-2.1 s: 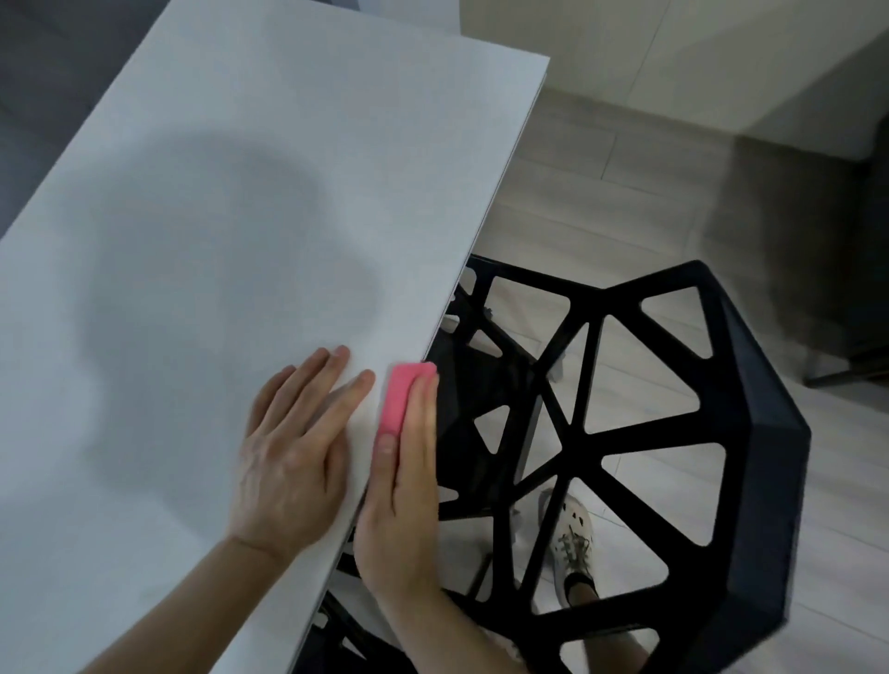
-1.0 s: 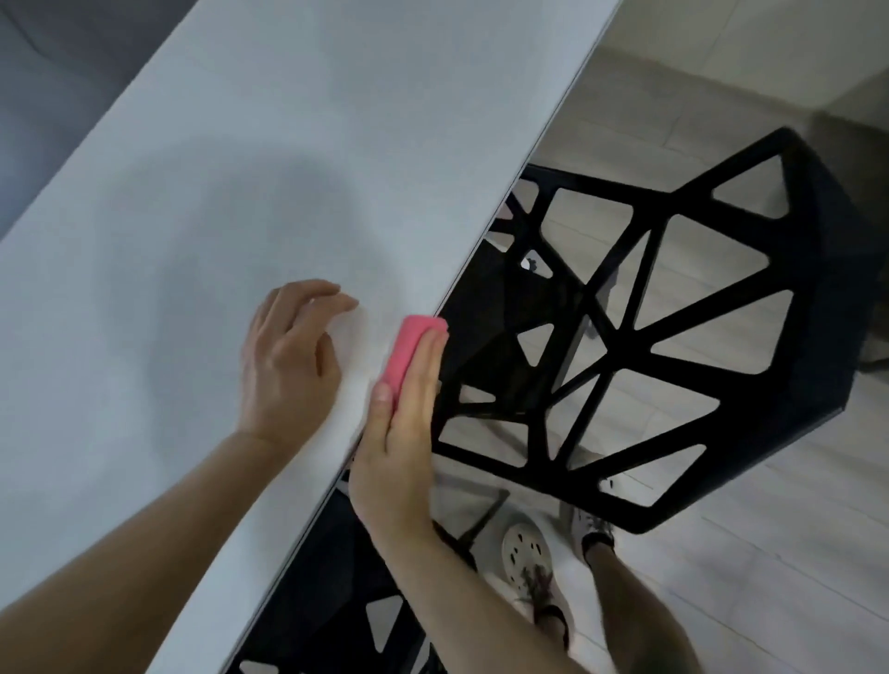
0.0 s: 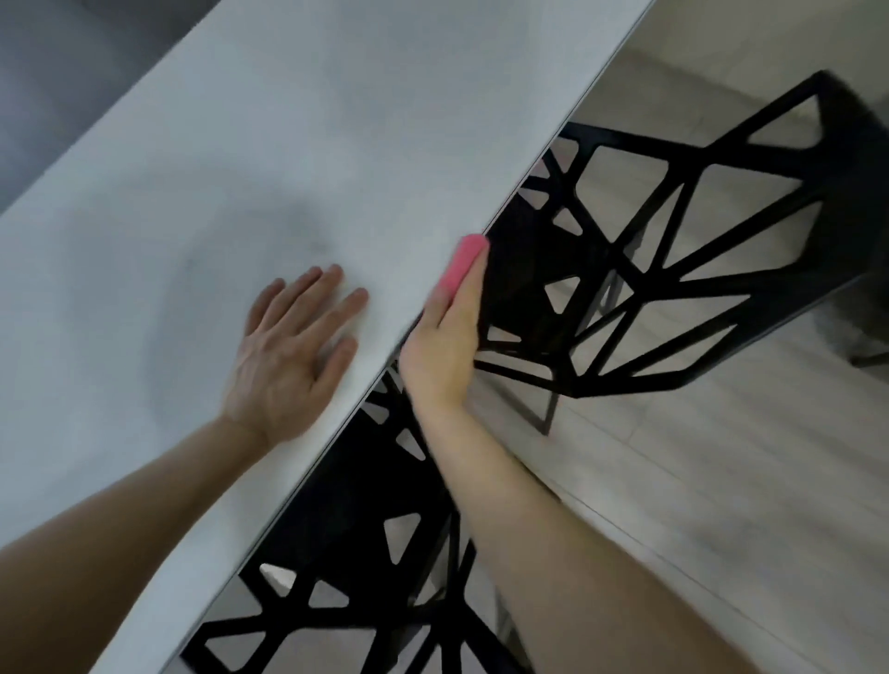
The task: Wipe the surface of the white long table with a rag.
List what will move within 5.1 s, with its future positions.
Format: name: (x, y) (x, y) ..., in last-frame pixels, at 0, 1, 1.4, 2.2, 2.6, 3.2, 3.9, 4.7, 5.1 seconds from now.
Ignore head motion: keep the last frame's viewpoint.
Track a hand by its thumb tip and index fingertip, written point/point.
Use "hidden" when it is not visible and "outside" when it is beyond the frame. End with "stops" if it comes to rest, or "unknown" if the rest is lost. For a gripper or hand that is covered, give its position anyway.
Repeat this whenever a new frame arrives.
pink rag with black trim: (463, 267) (398, 339) (389, 353) (270, 477) (360, 416) (285, 493) (190, 621) outside outside
left hand: (349, 331)/(358, 284) (332, 326)/(358, 295) (222, 459)/(253, 419) (185, 536)/(221, 480) (185, 535)/(218, 478) (168, 541)/(200, 502) outside outside outside
right hand: (447, 282)/(491, 247) (388, 359)/(432, 315) (381, 383)/(423, 339) (269, 507)/(288, 456) (349, 438)/(387, 398) (279, 526)/(318, 479) (184, 662)/(220, 609) outside outside

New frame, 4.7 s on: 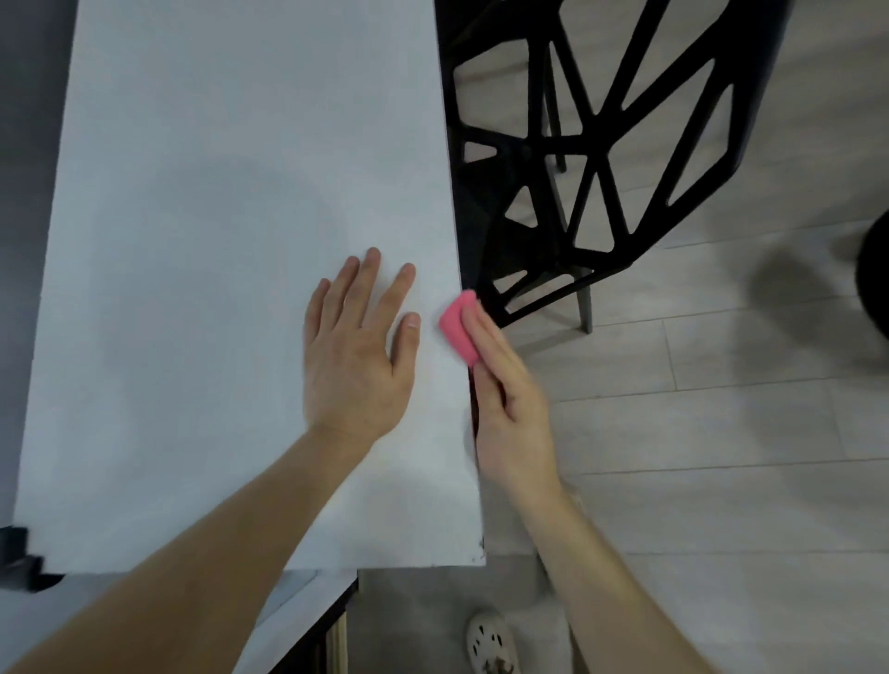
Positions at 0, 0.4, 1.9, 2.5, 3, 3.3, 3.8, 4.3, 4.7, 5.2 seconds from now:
pink rag with black trim: (461, 328) (450, 225) outside outside outside (148, 580) (112, 564) (126, 566) (115, 563) (84, 563)
left hand: (406, 307)/(399, 258) (403, 333)/(408, 298) outside outside (158, 653)/outside (118, 586)/(151, 582) (105, 561)/(81, 582) (116, 567)/(79, 580) (107, 565)/(86, 573) (70, 564)/(63, 575)
right hand: (474, 361)/(462, 303) (473, 250)/(452, 201) outside (267, 569)/(243, 568) (139, 508)/(90, 517) (151, 492)/(90, 500) (151, 493)/(93, 496) (148, 492)/(89, 497) (146, 495)/(90, 496) (142, 497)/(88, 498)

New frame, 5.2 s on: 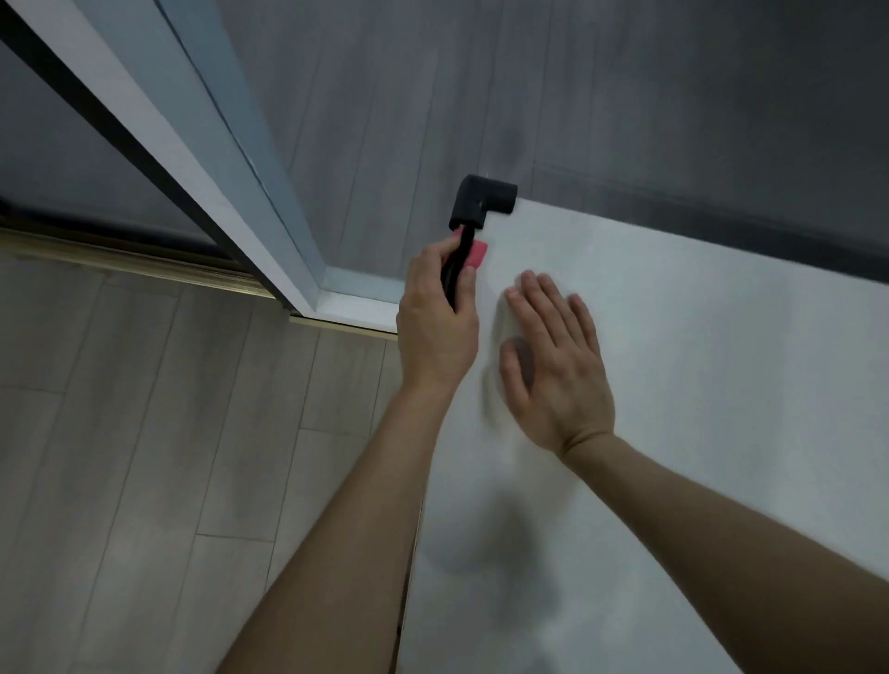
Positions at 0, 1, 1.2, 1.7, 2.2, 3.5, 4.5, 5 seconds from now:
pink rag with black trim: (464, 265) (441, 457) (425, 554) (411, 660) outside (463, 297) (414, 363) (567, 360)
left hand: (470, 262)/(456, 239) (452, 467)/(437, 416) (436, 567)/(424, 513) (430, 662)/(416, 605) outside/(418, 642) (472, 304)/(460, 264) (402, 345)/(415, 334) (570, 306)/(569, 312)
right hand: (512, 337)/(522, 280) (515, 330)/(518, 279) (520, 338)/(523, 286) (501, 545)/(523, 478) (505, 551)/(527, 480) (530, 385)/(553, 331) (514, 397)/(536, 342) (567, 360)/(553, 322)

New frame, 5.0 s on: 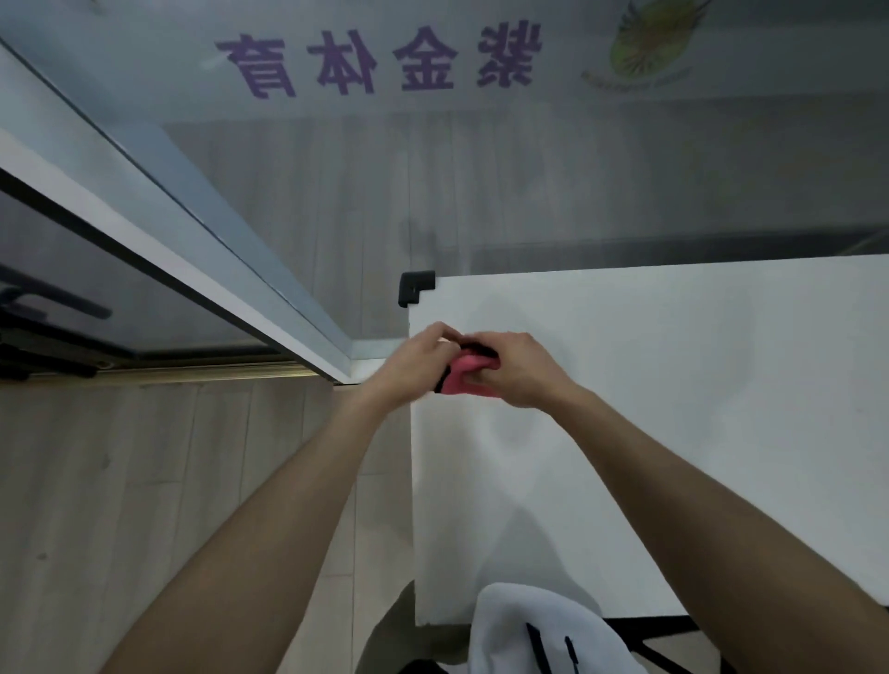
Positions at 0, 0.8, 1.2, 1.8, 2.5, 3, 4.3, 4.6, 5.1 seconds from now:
pink rag with black trim: (468, 371) (483, 278) (512, 272) (462, 274) (604, 264) (585, 263) (517, 270) (744, 259) (742, 259)
left hand: (458, 340)/(466, 342) (461, 447)/(451, 334) (460, 448)/(451, 336) (463, 444)/(446, 336) (457, 447)/(453, 337) (459, 447)/(453, 338) (477, 434)/(453, 324) (514, 401)/(590, 313) (513, 404)/(595, 310)
right hand: (465, 371)/(456, 351) (483, 291)/(475, 267) (499, 289)/(498, 273) (442, 279)/(447, 273) (593, 273)/(598, 271) (579, 270)/(584, 280) (498, 284)/(497, 284) (733, 266)/(734, 269) (732, 266)/(728, 266)

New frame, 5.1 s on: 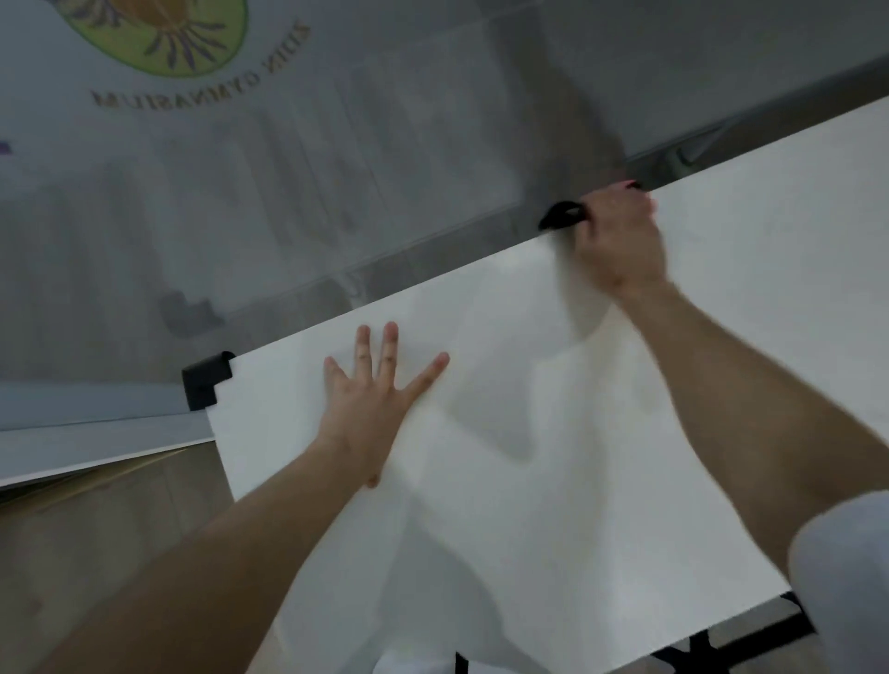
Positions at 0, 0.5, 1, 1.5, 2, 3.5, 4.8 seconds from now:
pink rag with black trim: (600, 210) (555, 227) (558, 224) (649, 194) (696, 172) (686, 177) (497, 428)
left hand: (379, 482)/(437, 341) (381, 483)/(441, 342) (429, 421)/(470, 325) (575, 332)/(589, 281) (559, 323)/(576, 284) (564, 322)/(571, 285) (399, 561)/(388, 519)
right hand: (588, 225)/(590, 218) (547, 246)/(542, 233) (548, 243)/(540, 222) (651, 215)/(633, 192) (684, 189)/(676, 180) (671, 202)/(663, 181) (502, 449)/(483, 443)

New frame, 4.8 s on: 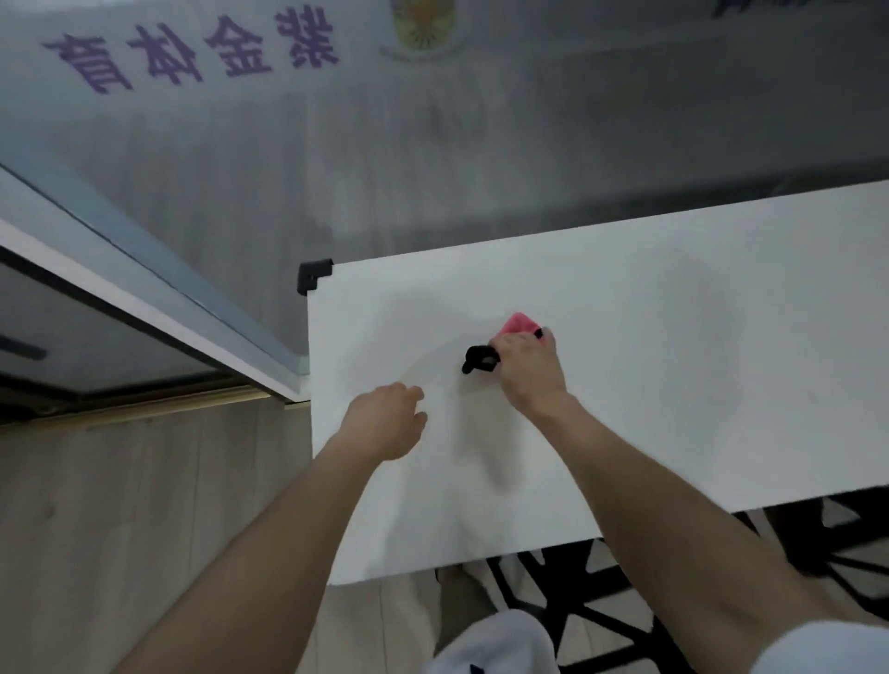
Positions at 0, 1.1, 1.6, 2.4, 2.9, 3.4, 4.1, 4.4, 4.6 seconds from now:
pink rag with black trim: (510, 341) outside outside outside outside outside outside outside outside
left hand: (420, 408)/(415, 390) outside outside outside outside outside outside stops
right hand: (510, 353)/(497, 354) outside outside outside outside outside outside outside outside

